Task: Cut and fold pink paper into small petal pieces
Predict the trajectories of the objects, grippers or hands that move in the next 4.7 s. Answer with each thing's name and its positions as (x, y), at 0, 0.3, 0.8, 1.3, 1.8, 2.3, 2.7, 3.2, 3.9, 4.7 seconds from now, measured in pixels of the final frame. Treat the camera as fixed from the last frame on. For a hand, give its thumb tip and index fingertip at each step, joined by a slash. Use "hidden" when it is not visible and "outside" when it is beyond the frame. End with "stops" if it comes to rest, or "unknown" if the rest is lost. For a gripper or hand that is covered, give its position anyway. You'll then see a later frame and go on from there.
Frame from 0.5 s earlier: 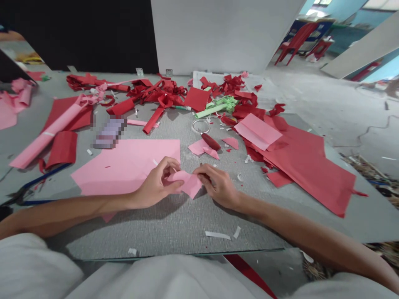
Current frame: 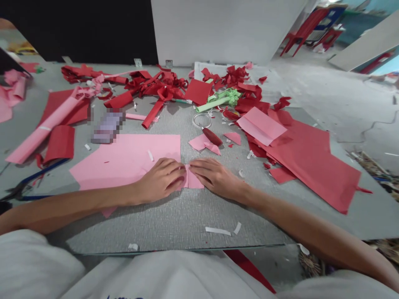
small pink paper piece: (188, 177) (187, 178) (187, 177) (188, 178) (187, 178) (186, 174) (186, 171) (186, 171) (186, 168) (180, 166)
right hand: (195, 173)/(185, 172) (196, 177)/(183, 173) (199, 177)/(184, 172) (205, 178)/(182, 173) (203, 183)/(179, 173) (205, 177)/(183, 171) stops

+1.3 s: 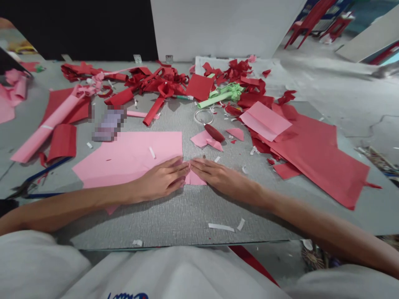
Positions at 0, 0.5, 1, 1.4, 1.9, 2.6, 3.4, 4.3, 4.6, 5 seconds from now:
small pink paper piece: (190, 174) (189, 175) (189, 171) (188, 167) (189, 168) (188, 164) (183, 163) stops

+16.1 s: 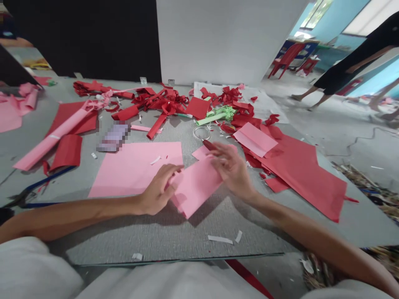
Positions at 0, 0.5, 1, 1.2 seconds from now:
folded pink paper sheet: (195, 184) (191, 176) (189, 163) (192, 167)
left hand: (179, 183)/(184, 172) (170, 154)/(183, 160) (177, 170)/(178, 170) (184, 172)/(187, 172)
right hand: (211, 157)/(212, 144) (220, 179)/(226, 175) (211, 166)/(212, 166) (212, 161)/(215, 155)

